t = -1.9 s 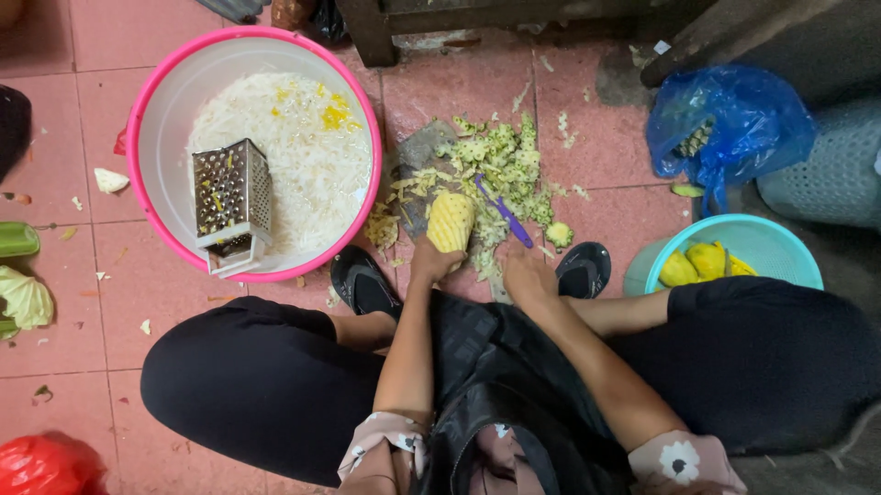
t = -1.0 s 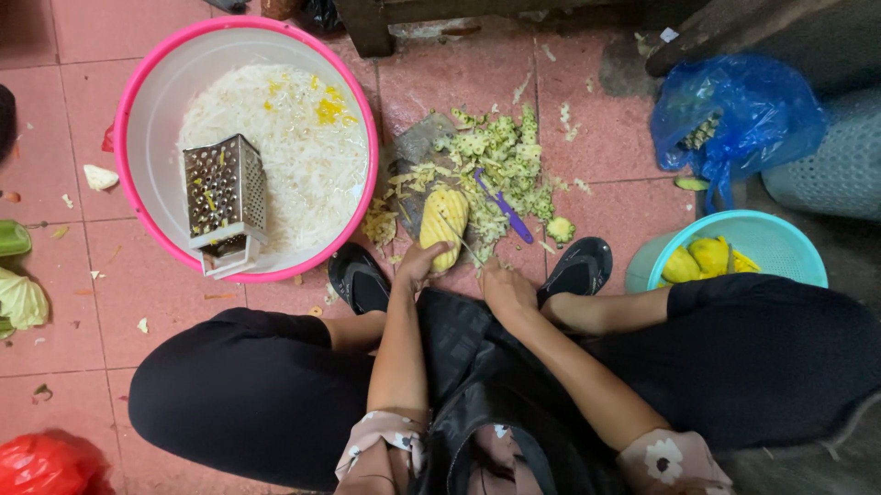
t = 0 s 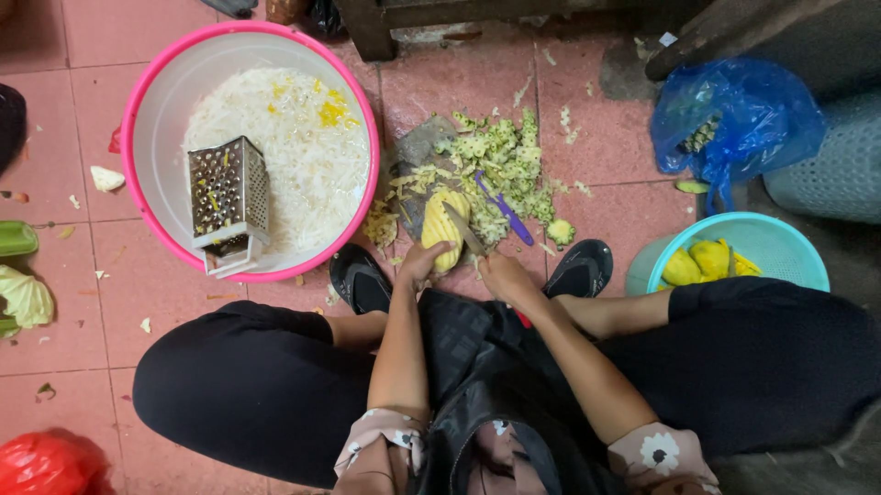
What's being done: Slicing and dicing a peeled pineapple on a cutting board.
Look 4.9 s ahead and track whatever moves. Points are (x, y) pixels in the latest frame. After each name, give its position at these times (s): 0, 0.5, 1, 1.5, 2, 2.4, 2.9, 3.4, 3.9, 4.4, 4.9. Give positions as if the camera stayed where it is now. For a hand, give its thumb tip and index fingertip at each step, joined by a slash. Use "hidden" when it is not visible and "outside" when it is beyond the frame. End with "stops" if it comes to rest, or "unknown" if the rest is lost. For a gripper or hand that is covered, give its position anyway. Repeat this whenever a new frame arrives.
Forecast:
red-handled knife: (474, 242) (462, 223) (456, 224) (474, 250) (468, 246) (468, 243) (474, 255) (472, 254) (481, 257) (472, 244) (460, 229)
left hand: (452, 244)/(440, 246) (456, 247)/(442, 248) (463, 255)/(441, 248) (464, 252)/(448, 247) (465, 252)/(449, 247) (464, 251)/(449, 247) (462, 251)/(448, 248) (463, 256)/(445, 250) (468, 264)/(439, 243) stops
right hand: (480, 261)/(489, 271) (470, 242)/(478, 253) (456, 218)/(456, 233) (480, 266)/(493, 270) (480, 266)/(494, 272) (480, 265)/(493, 272) (481, 268)/(494, 274) (476, 256)/(477, 274) (490, 273)/(495, 271) (494, 272)/(492, 270) (473, 246)/(479, 249)

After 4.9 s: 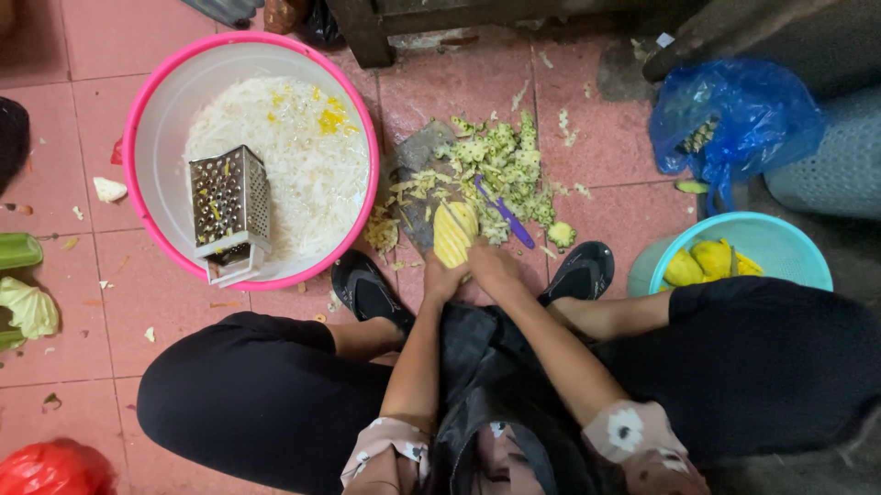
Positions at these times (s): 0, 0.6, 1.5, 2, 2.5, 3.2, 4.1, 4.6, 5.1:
red-handled knife: (464, 231) (475, 236) (506, 179) (481, 236) (485, 217) (493, 221) (476, 206) (507, 188) (474, 236)
left hand: (472, 263)/(445, 247) (469, 263)/(442, 250) (472, 263)/(440, 240) (467, 266)/(430, 241) (467, 264)/(434, 238) (466, 261)/(431, 237) (468, 264)/(432, 239) (464, 244)/(441, 233) (459, 244)/(443, 237)
right hand: (477, 248)/(483, 251) (486, 256)/(496, 264) (501, 202)/(510, 216) (484, 247)/(491, 265) (469, 216)/(475, 235) (493, 232)/(505, 249) (479, 224)/(482, 226) (513, 213)/(525, 214) (480, 250)/(495, 252)

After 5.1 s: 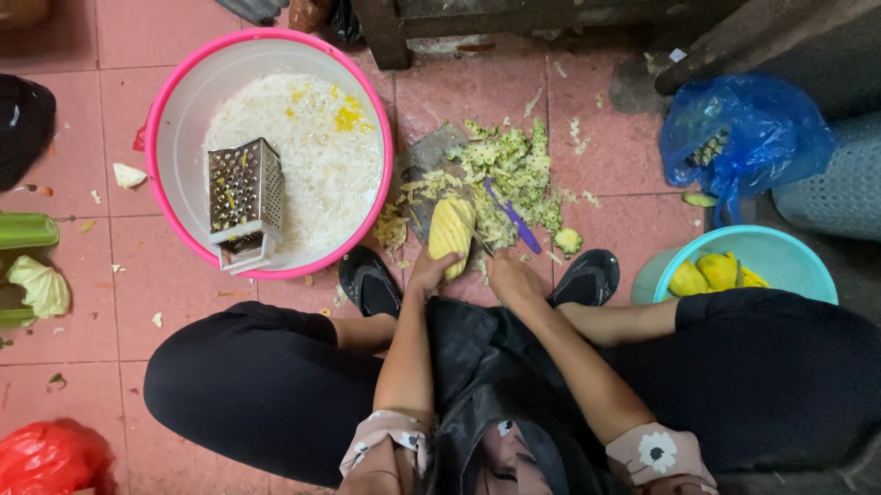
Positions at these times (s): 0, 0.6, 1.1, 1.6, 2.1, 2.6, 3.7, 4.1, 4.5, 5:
peeled pineapple: (450, 234) (450, 236) (447, 241) (451, 242) (455, 240) (458, 241) (462, 205) (478, 213) (439, 217) outside
red-handled knife: (483, 245) (489, 227) (478, 232) (495, 230) (503, 237) (527, 190) (482, 75) (463, 87) (466, 118) (445, 226)
left hand: (468, 252)/(451, 245) (457, 257)/(440, 246) (457, 266)/(441, 248) (466, 267)/(446, 245) (465, 270)/(445, 244) (451, 257)/(449, 255) (399, 240)/(493, 221) (428, 218)/(500, 206) (415, 232)/(445, 201) outside
right hand: (489, 258)/(503, 261) (497, 246)/(507, 254) (484, 249)/(494, 257) (497, 238)/(508, 262) (507, 251)/(516, 273) (530, 185)/(521, 209) (520, 136)/(474, 146) (487, 117)/(451, 146) (490, 133)/(474, 170) (453, 257)/(462, 253)

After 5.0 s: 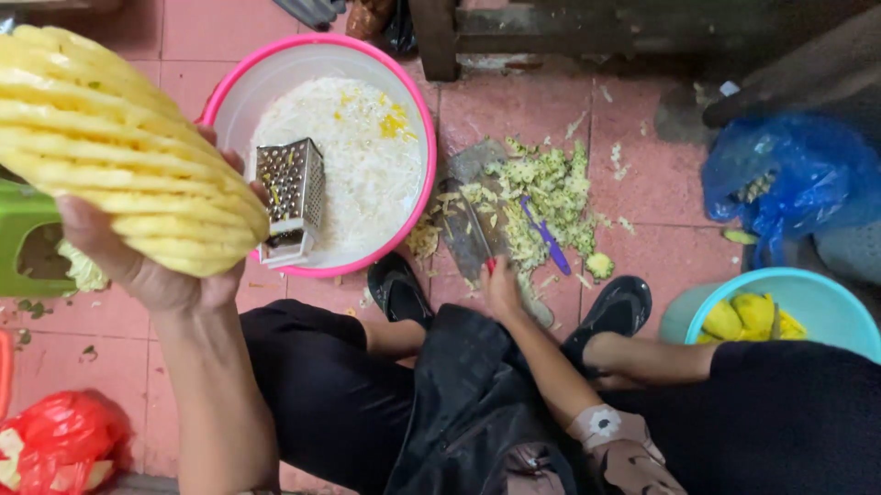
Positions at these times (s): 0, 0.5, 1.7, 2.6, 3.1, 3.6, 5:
peeled pineapple: (121, 148) (151, 160) (177, 166) (163, 159) (205, 138) (221, 155) (195, 164)
red-handled knife: (480, 237) (510, 230) (548, 252) (527, 191) (535, 238) (568, 250) (549, 247)
pile of pineapple peel scraps: (541, 190) (546, 198) (592, 196) stops
left hand: (74, 212)/(120, 92) (57, 216)/(157, 103) (83, 225)/(187, 111) (81, 209)/(163, 101) (134, 189)/(218, 90) (123, 209)/(225, 99) (145, 214)/(221, 119)
right hand: (485, 269)/(494, 266) (519, 264)/(521, 260) (556, 282)/(556, 275) (534, 222)/(537, 217) (543, 268)/(542, 260) (571, 282)/(579, 275) (558, 286)/(567, 274)

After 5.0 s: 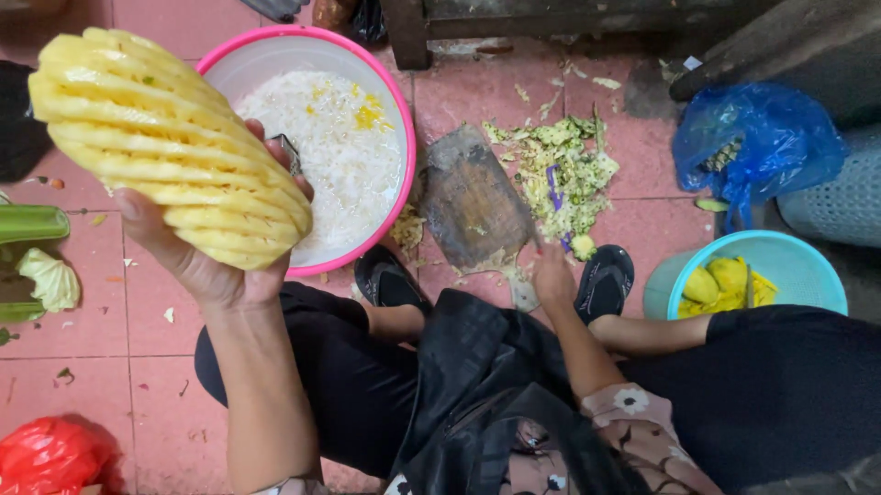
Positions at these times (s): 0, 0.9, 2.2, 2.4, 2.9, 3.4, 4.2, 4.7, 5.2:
peeled pineapple: (171, 147) (369, 190) (478, 205) (473, 195) (474, 194) (474, 196) (474, 197) (475, 203) (475, 209)
red-handled knife: (527, 223) (586, 173) (535, 190) (500, 202) (523, 206) (523, 202) (490, 217) (486, 218) (480, 224)
left hand: (126, 199)/(192, 101) (349, 204)/(376, 176) (443, 201)/(468, 220) (463, 203)/(449, 196) (483, 222)/(477, 218) (508, 239)/(485, 213) (493, 135)/(476, 109) (517, 162)/(508, 125) (488, 180)/(478, 157)
right hand: (541, 260)/(548, 248) (580, 214)/(588, 205) (534, 225)/(549, 233) (509, 237)/(524, 241) (523, 242)/(535, 247) (525, 240)/(536, 242) (495, 239)/(508, 243) (491, 238)/(506, 238) (484, 235)/(493, 235)

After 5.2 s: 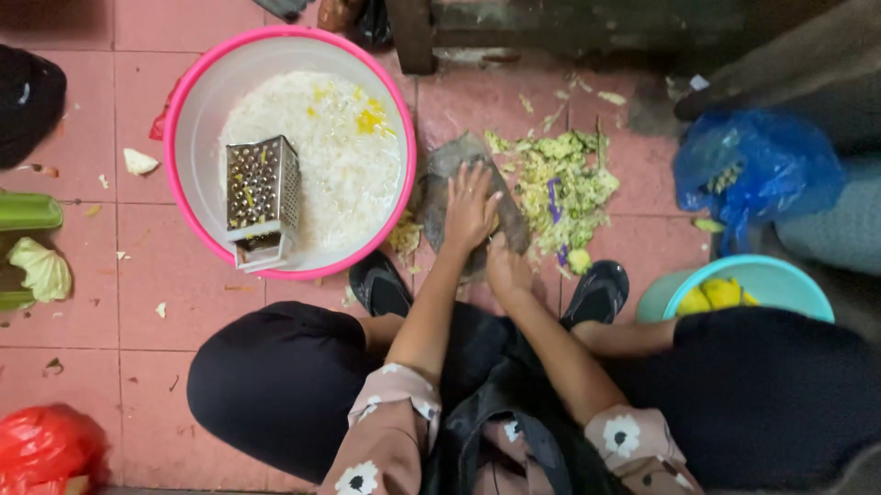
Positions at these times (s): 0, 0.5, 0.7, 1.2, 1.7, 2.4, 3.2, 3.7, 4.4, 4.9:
peeled pineapple: (485, 224) (486, 206) (494, 199) (478, 196) (457, 175) (467, 200) (459, 220) (461, 220) (460, 225) (462, 216)
red-handled knife: (489, 238) (490, 228) (493, 226) (491, 227) (508, 236) (528, 173) (484, 235) (463, 216) (463, 225) (490, 243)
left hand: (499, 195)/(490, 172) (505, 189)/(500, 175) (512, 190)/(499, 171) (492, 206)/(480, 173) (468, 166)/(444, 137) (484, 186)/(429, 177) (436, 228)/(434, 226) (452, 226)/(443, 223) (456, 230)/(439, 227) (455, 222)/(438, 220)
right hand: (492, 248)/(500, 249) (490, 240)/(499, 237) (492, 239)/(495, 239) (493, 245)/(505, 239) (525, 264)/(533, 253) (519, 201)/(528, 205) (486, 248)/(495, 249) (479, 239)/(490, 243) (475, 247)/(486, 250) (507, 267)/(520, 266)

